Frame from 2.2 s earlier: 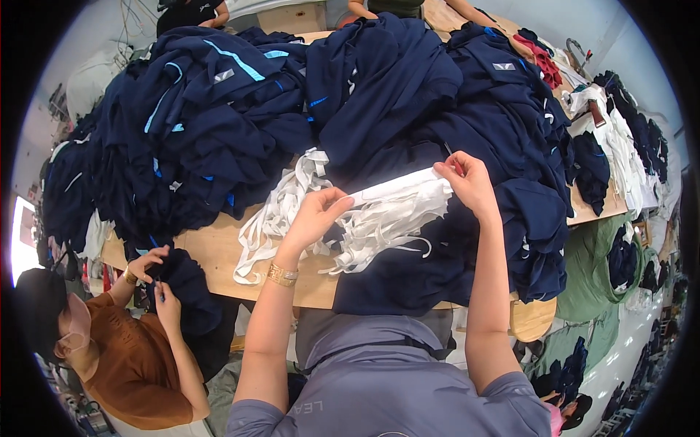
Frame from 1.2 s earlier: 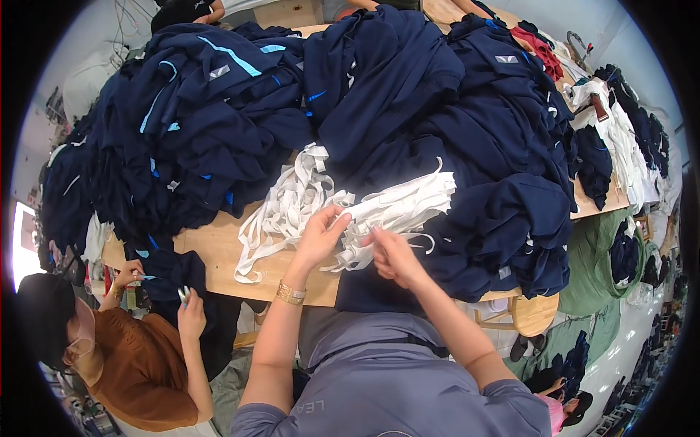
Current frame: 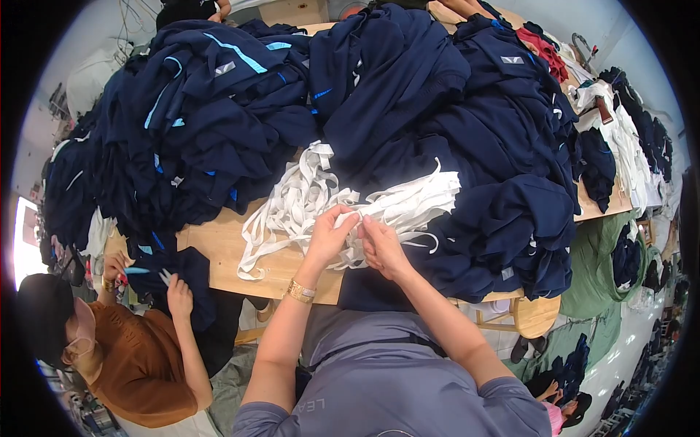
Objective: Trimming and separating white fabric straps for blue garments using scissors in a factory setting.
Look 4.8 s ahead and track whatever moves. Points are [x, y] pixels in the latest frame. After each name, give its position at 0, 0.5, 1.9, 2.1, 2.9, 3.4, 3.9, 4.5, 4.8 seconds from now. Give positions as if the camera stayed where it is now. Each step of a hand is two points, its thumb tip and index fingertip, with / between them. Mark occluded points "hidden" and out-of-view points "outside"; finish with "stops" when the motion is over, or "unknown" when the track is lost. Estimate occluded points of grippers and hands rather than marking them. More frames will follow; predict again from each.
small thread snips: [364, 227] [368, 226] [369, 226] [368, 226] [421, 170] [456, 174] [384, 219] stops
white fabric strap: [358, 212] [359, 212] [362, 213] [362, 213] [382, 202] [385, 196] [377, 204] stops
left hand: [357, 217]/[355, 221] [360, 221]/[358, 221] [362, 215]/[361, 229] [363, 217]/[361, 232] [367, 212]/[368, 228] [370, 206]/[372, 217] [373, 209]/[369, 215] [376, 207]/[372, 214] [379, 210]/[373, 216]
right hand: [369, 216]/[363, 238] [371, 215]/[366, 235] [375, 216]/[365, 236] [373, 216]/[367, 236] [408, 181]/[406, 189] [456, 177]/[442, 188] [389, 203]/[379, 226] [387, 201]/[384, 228] [388, 204]/[384, 231]

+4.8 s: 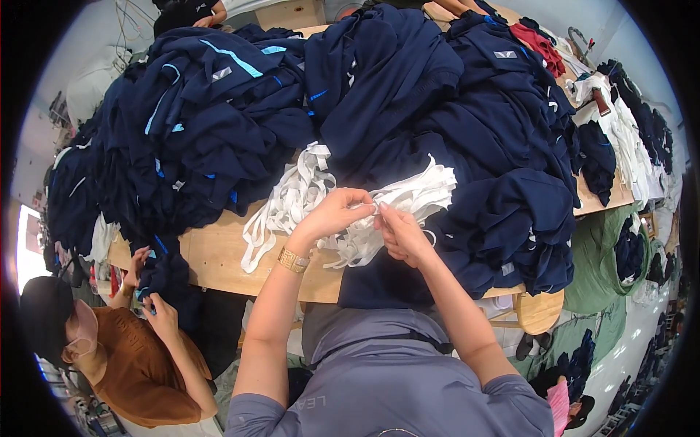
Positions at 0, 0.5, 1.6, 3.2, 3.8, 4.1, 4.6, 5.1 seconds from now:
small thread snips: [380, 215] [390, 188] [379, 177] hidden [371, 163] [378, 184] [380, 207] [426, 209]
white fabric strap: hidden hidden [298, 173] [348, 29] [337, 197] [352, 207] [357, 215] [385, 205]
left hand: [376, 208]/[371, 214] [375, 196]/[376, 199] [294, 182]/[290, 186] [249, 104]/[264, 106] [298, 217]/[291, 162] [347, 219]/[348, 206] [350, 225]/[352, 228] [358, 220]/[357, 223]
right hand: [384, 203]/[382, 229] [386, 190]/[381, 208] [364, 185]/[364, 166] unknown

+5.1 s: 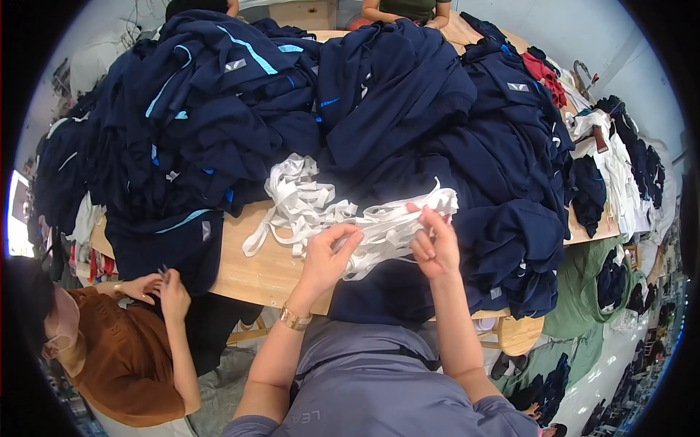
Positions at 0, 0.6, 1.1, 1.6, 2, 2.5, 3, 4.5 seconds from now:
small thread snips: [428, 231] [473, 198] [415, 243] [375, 249] [372, 245] [374, 238] [383, 225] [372, 247]
white fabric strap: [388, 223] [409, 215] [375, 226] [364, 234] [364, 232] [367, 230] [366, 229] [359, 231]
right hand: [430, 210]/[423, 217] [459, 193]/[453, 199] [424, 234]/[399, 245] [379, 236]/[363, 253] [378, 236]/[367, 254] [381, 229]/[371, 250] [378, 227]/[373, 239] [375, 237]/[365, 256]

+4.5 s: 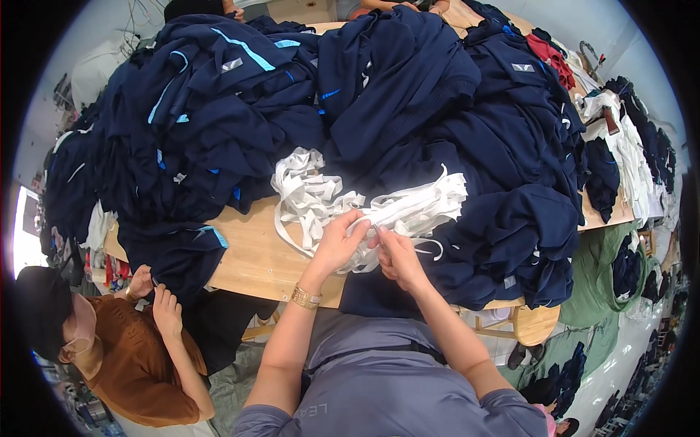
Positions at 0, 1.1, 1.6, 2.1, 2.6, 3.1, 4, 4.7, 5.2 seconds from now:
small thread snips: [381, 238] [389, 212] [485, 174] [380, 238] [376, 228] [378, 226] [489, 171] [463, 160] [504, 153]
white fabric strap: [366, 222] [373, 216] [413, 194] [373, 214] [369, 217] [371, 218] [411, 194] [415, 188] [422, 171]
left hand: [367, 223]/[366, 227] [377, 226]/[374, 217] [365, 218]/[362, 226] [365, 221]/[360, 226] [370, 222]/[368, 226] [371, 229]/[368, 233] [354, 214]/[351, 216] [390, 205]/[384, 181] [367, 190]/[369, 201]
right hand: [383, 228]/[374, 248] [383, 214]/[382, 227] [475, 176]/[470, 179] [384, 225]/[370, 245] [381, 219]/[376, 242] [383, 219]/[378, 241] [475, 167]/[472, 176] [450, 165]/[447, 176] [489, 150]/[488, 161]

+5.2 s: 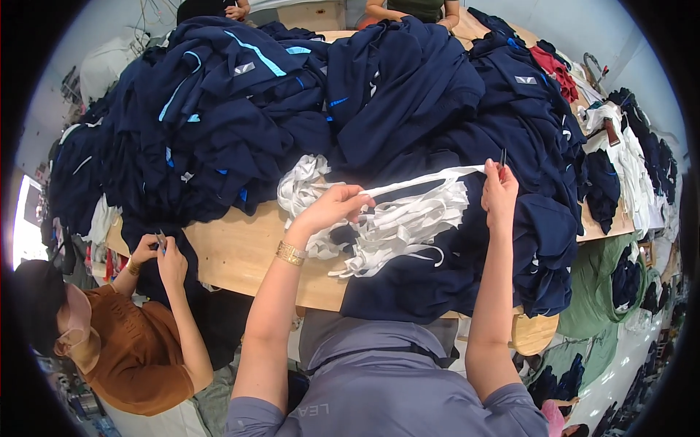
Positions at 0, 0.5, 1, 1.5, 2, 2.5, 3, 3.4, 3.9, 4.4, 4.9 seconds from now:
small thread snips: [503, 163] [403, 235] [383, 239] [381, 236] [380, 236] [378, 238] [375, 236] [383, 222] [497, 174] [427, 213] [493, 190]
bundle of white straps: [402, 227] [402, 227] [402, 227] [402, 227] [402, 227] [402, 227] [402, 227] [402, 227] [402, 227] [380, 245] [396, 242]
white fabric strap: [424, 179] [383, 206] [370, 220] [374, 224] [374, 226] [373, 230] [370, 229] [371, 225] hidden hidden hidden
left hand: [370, 196]/[372, 207] [373, 216]/[368, 215] [370, 223]/[371, 228] [374, 228]/[372, 229] [373, 232]/[372, 234] [373, 235]/[371, 239] [371, 234]/[367, 240] [376, 241]/[371, 223] [413, 224]/[399, 180] [434, 263]/[427, 230] [325, 220]/[317, 218]
right hand: [489, 159]/[488, 170] [409, 226]/[393, 234] [385, 225]/[371, 241] [385, 227]/[380, 249] [384, 227]/[380, 249] [381, 231]/[379, 253] [382, 228]/[379, 251] [375, 227]/[374, 235] [484, 167]/[490, 168] [431, 207]/[428, 198] [479, 180]/[471, 178]

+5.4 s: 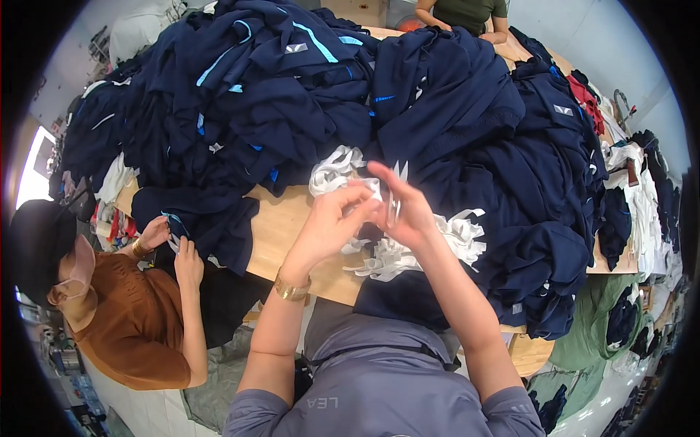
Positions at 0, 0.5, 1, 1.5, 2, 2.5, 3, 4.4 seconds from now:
small thread snips: [392, 205] [525, 107] [463, 185] [469, 223] [450, 250] [490, 247] [459, 266] [406, 254]
white fabric strap: [372, 189] [401, 132] [435, 183] [429, 211] [434, 226] [435, 238] [402, 240] [399, 247]
left hand: [370, 202]/[369, 206] [288, 200]/[294, 206] [324, 207]/[313, 182] [391, 225]/[391, 229] [423, 236]/[426, 224] [393, 239]/[386, 244] [387, 237]/[380, 242] [395, 252]/[390, 255]
right hand: [394, 168]/[372, 167] [533, 80]/[515, 70] [477, 150]/[456, 142] [480, 200]/[466, 186] [462, 227]/[450, 209] [487, 237]/[480, 227] [462, 253]/[445, 263] [409, 247]/[402, 265]

